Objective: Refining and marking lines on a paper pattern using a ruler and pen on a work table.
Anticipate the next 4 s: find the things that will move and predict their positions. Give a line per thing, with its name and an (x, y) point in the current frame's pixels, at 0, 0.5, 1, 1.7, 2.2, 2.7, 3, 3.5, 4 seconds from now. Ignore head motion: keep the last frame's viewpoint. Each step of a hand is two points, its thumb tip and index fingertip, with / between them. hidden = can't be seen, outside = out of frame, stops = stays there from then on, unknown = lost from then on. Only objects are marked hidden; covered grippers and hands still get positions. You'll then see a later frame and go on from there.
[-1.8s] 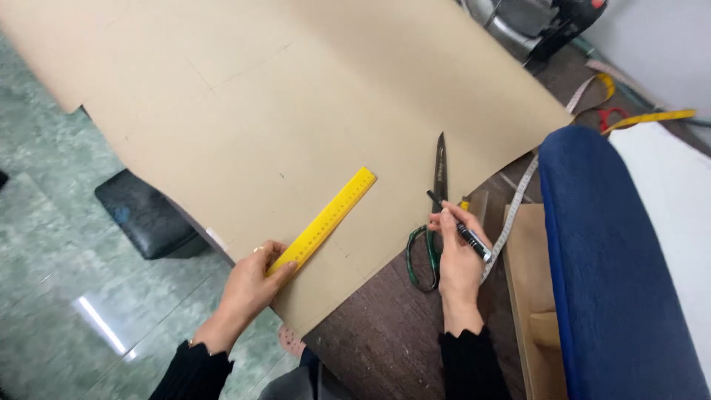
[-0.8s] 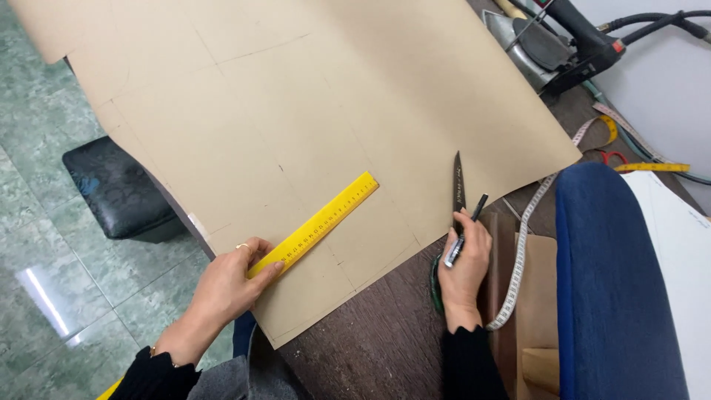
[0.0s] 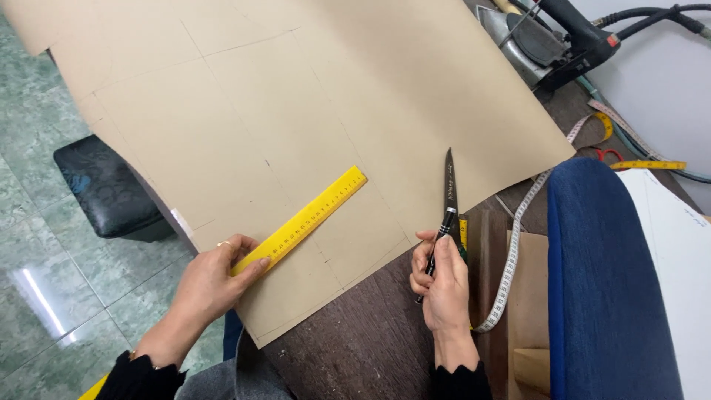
yellow ruler: (284, 236) (282, 239) (287, 241) (257, 221) (268, 239) (350, 315) (356, 337) stops
black pen: (437, 253) (426, 248) (441, 205) (457, 250) (461, 306) (387, 375) (399, 390) (409, 390) (407, 389)
black pen cap: (448, 220) (426, 222) (440, 186) (422, 172) stops
left hand: (265, 261)/(256, 257) (267, 261)/(257, 256) (265, 263)/(262, 252) (246, 237)/(243, 229) (264, 221)/(253, 219) (368, 357)/(367, 373) (352, 348)/(330, 361) (334, 323)/(343, 293) (331, 318)/(339, 291)
right hand: (442, 238)/(417, 235) (425, 244)/(409, 242) (444, 205)/(427, 215) (463, 231)/(462, 212) (436, 274)/(421, 270) (359, 375)/(367, 342) (379, 391)/(380, 367) (386, 390)/(387, 368) (380, 389)/(385, 367)

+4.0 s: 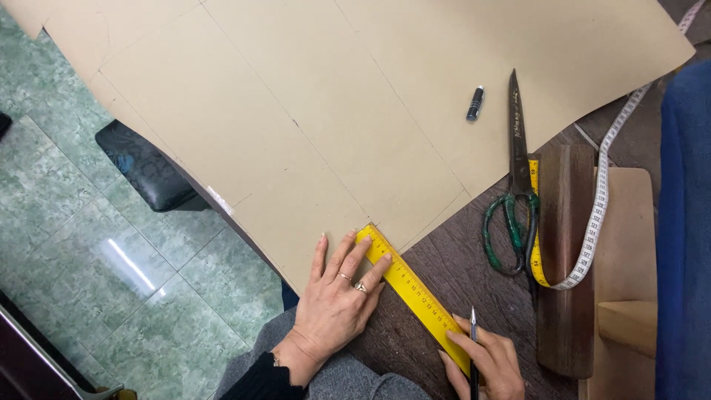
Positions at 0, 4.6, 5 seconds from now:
yellow ruler: (418, 300) (431, 250) (431, 250)
black pen: (473, 353) (525, 164) (510, 247)
large brown pattern paper: (331, 87) (341, 25) outside
left hand: (384, 286)/(389, 257) (401, 238)/(397, 228) (393, 254)/(394, 226)
right hand: (443, 352)/(447, 331) (510, 166)/(525, 130) (476, 239)/(498, 214)

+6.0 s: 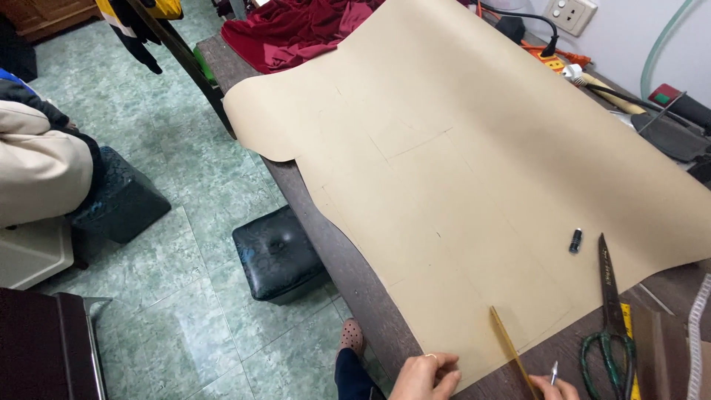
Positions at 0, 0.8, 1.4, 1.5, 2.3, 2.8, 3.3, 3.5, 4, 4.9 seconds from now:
yellow ruler: (513, 356) (362, 280) (372, 286) (372, 286) (386, 298) (384, 301) (433, 381) outside outside outside
black pen: (553, 378) (416, 274) (426, 273) (430, 271) (463, 295) (472, 346) (475, 329) (473, 331) (510, 320) (525, 312)
left hand: (458, 372)/(455, 359) (330, 222)/(336, 232) (332, 221)/(336, 232) (332, 221)/(336, 232) (337, 219)/(337, 227) (335, 220)/(333, 227) (411, 363)/(412, 386) outside outside outside
right hand: (532, 397)/(524, 374) (397, 270)/(399, 246) (412, 257)/(403, 246) (417, 256)/(406, 246) (432, 292)/(430, 286) (445, 341)/(438, 338) (454, 327)/(445, 323) (451, 328)/(443, 324) (484, 313)/(477, 309) (509, 303)/(494, 299)

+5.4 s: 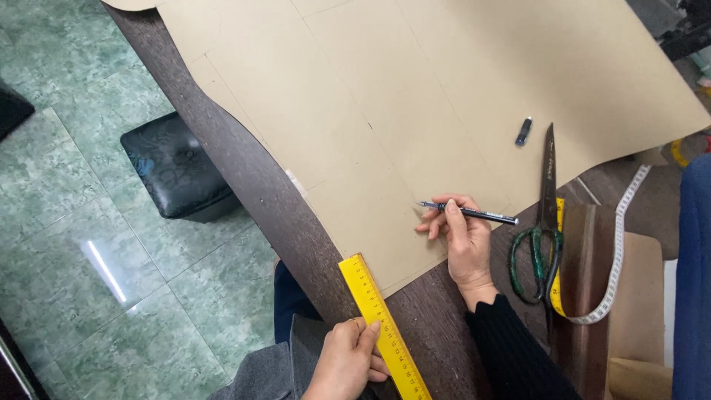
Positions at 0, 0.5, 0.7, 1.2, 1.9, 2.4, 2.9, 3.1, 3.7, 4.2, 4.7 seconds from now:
yellow ruler: (384, 331) (426, 316) (468, 315) (468, 308) (463, 328) (404, 358) (397, 362) (394, 361) stops
black pen: (468, 212) (566, 233) (550, 232) (546, 229) (546, 230) (547, 228) (427, 248) stops
left hand: (382, 324)/(383, 328) (420, 311)/(425, 326) (450, 293)/(459, 310) (451, 288)/(458, 309) (439, 297)/(447, 318) (389, 332)/(394, 352) (384, 335)/(382, 363) (379, 333)/(376, 359) (379, 331)/(377, 355) (380, 329)/(381, 354) (379, 329)/(383, 354)
right hand: (451, 204)/(434, 201) (549, 211)/(538, 201) (533, 213)/(521, 205) (529, 209)/(516, 202) (527, 206)/(519, 202) (523, 207)/(518, 198) (404, 248)/(392, 243) stops

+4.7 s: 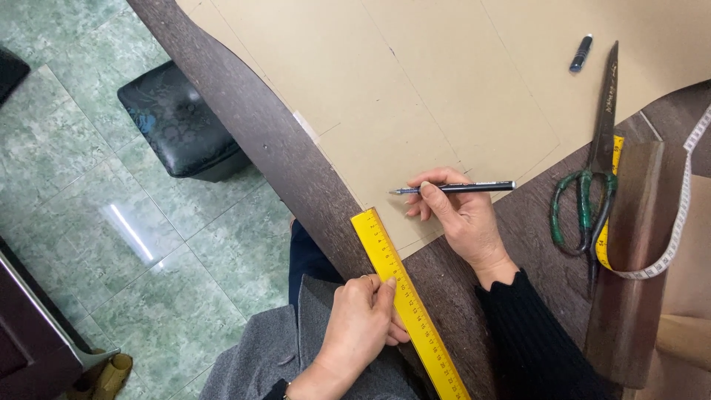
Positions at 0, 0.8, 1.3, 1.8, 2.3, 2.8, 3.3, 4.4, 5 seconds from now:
yellow ruler: (411, 309) (412, 310) (411, 309) (411, 309) (409, 307) (408, 306) (411, 304) (409, 294) (420, 298)
black pen: (453, 188) (455, 184) (412, 172) (407, 168) (413, 166) (418, 164) (416, 164) (413, 165) (465, 167)
left hand: (395, 281)/(399, 306) (394, 278)/(400, 305) (393, 278)/(399, 305) (392, 278)/(397, 305) (390, 277)/(394, 306) (390, 279)/(394, 309) (391, 277)/(396, 305) (395, 278)/(397, 306) (405, 279)/(411, 298)
right hand: (424, 186)/(411, 186) (424, 184)/(412, 184) (380, 187)/(381, 195) (376, 183)/(377, 189) (382, 177)/(383, 187) (386, 176)/(386, 186) (386, 176)/(385, 185) (383, 177)/(382, 187) (433, 165)/(417, 167)

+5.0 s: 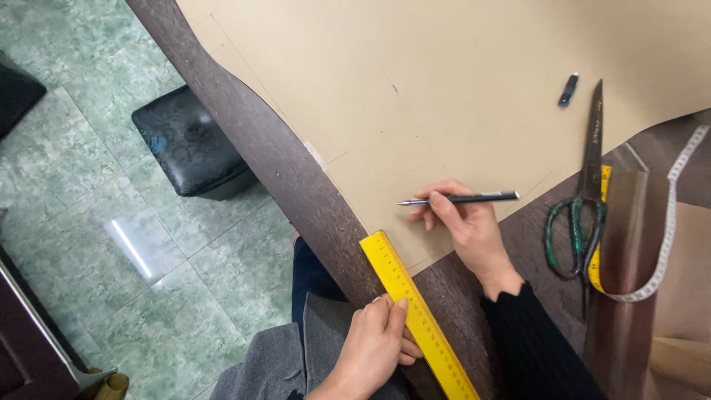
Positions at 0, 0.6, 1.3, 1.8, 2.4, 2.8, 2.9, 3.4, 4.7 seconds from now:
yellow ruler: (420, 320) (427, 334) (419, 328) (421, 324) stops
black pen: (460, 199) (460, 211) (462, 213) (453, 201) (434, 186) (427, 186) (425, 187) (417, 188) (448, 359)
left hand: (405, 301)/(411, 320) (408, 302)/(408, 324) (407, 309)/(404, 328) (406, 302)/(404, 327) (406, 302)/(406, 325) (405, 302)/(406, 326) (405, 302)/(406, 325) (406, 302)/(408, 323) (416, 330)/(402, 271)
right hand: (431, 197)/(416, 198) (432, 208)/(418, 208) (434, 210)/(420, 210) (425, 201)/(412, 201) (404, 197)/(399, 204) (398, 201)/(395, 209) (397, 202)/(394, 208) (389, 202)/(391, 211) (415, 349)/(433, 321)

